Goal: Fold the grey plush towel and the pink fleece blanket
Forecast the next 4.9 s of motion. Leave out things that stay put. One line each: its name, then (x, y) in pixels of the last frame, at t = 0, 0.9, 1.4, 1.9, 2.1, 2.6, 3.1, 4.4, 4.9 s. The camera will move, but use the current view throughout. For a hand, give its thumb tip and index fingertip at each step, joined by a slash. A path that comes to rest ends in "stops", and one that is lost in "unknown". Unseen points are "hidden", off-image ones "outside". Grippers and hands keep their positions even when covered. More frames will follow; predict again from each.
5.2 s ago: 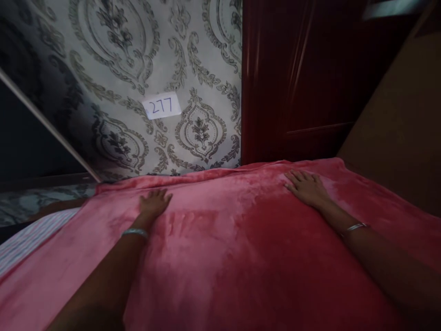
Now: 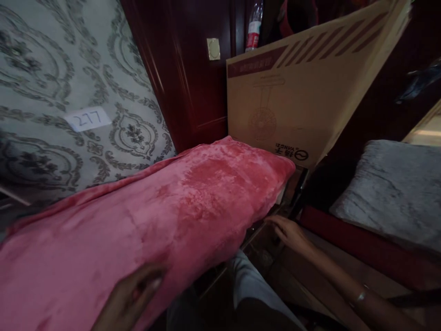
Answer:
pink fleece blanket: (148, 221) (148, 221) (183, 191) (187, 189) (188, 189) (166, 234) stops
left hand: (155, 279)/(162, 270) (171, 208)/(167, 199) (170, 206)/(166, 198) (170, 206)/(166, 198) (170, 206)/(166, 198) (172, 208)/(168, 199) (176, 211)/(170, 202) outside outside
right hand: (274, 226)/(260, 221) (251, 166)/(250, 160) (288, 165)/(289, 165) unknown

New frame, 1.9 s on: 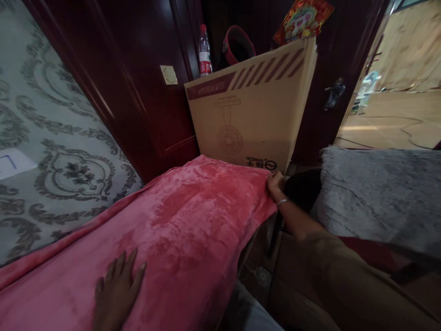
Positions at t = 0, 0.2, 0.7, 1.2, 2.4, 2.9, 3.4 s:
pink fleece blanket: (154, 243) (156, 241) (126, 327) stops
left hand: (138, 265)/(132, 252) (138, 265)/(133, 252) (141, 266)/(136, 253) (145, 271)/(137, 257) unknown

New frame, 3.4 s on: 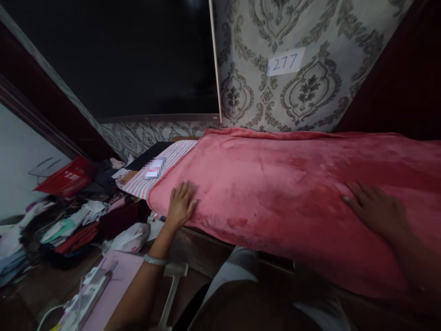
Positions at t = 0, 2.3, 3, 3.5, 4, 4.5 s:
left hand: (192, 199)/(192, 186) (226, 143)/(220, 140) (215, 142)/(212, 138) (211, 139)/(205, 136) (211, 139)/(205, 135) (250, 142)/(250, 138)
right hand: (346, 195)/(343, 183) (340, 194)/(343, 182) (343, 198)/(344, 183) (344, 187)/(344, 179) (301, 155)/(305, 149) (299, 155)/(303, 149)

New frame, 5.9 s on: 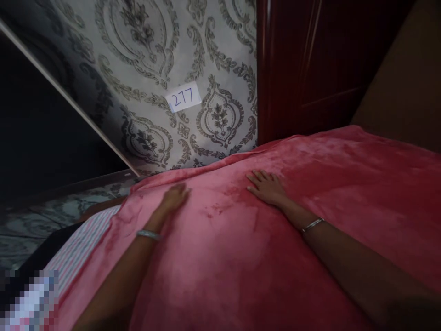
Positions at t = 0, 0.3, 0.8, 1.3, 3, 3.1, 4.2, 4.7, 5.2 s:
right hand: (247, 186)/(247, 175) (247, 185)/(247, 174) (247, 182)/(246, 172) (351, 149)/(354, 141) (358, 136)/(358, 137) (312, 157)/(309, 149) outside (420, 218)/(412, 194) (317, 276)/(298, 242)

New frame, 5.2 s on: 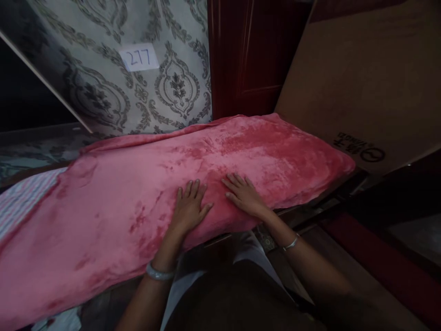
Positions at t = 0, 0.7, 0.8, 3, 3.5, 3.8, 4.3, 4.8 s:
left hand: (210, 203)/(205, 186) (256, 196)/(249, 177) (254, 197)/(246, 179) (44, 234)/(35, 231) (94, 201)/(89, 195) (77, 202)/(76, 197) (131, 192)/(129, 184) (129, 189)/(127, 181)
right hand: (225, 191)/(221, 179) (252, 172)/(249, 162) (252, 173)/(249, 162) unknown

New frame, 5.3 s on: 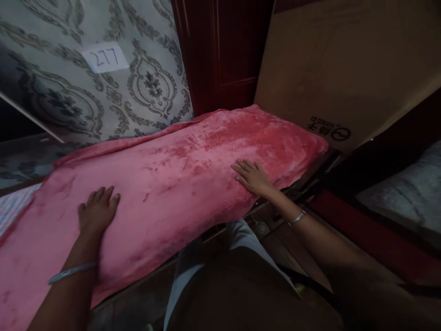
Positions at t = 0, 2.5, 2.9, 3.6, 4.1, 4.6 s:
right hand: (236, 174)/(233, 165) (274, 141)/(280, 131) (276, 129)/(281, 120) (257, 128)/(259, 122) (224, 146)/(222, 138) (223, 152)/(220, 146)

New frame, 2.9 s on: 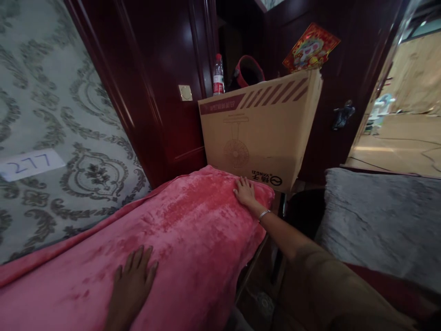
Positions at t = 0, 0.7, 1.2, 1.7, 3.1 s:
left hand: (149, 265)/(148, 250) (149, 268)/(149, 252) (153, 267)/(152, 252) (124, 306)/(122, 283) outside
right hand: (234, 190)/(235, 181) (218, 192)/(219, 184) (190, 221)/(187, 211) (190, 228)/(187, 219) (190, 229)/(188, 221)

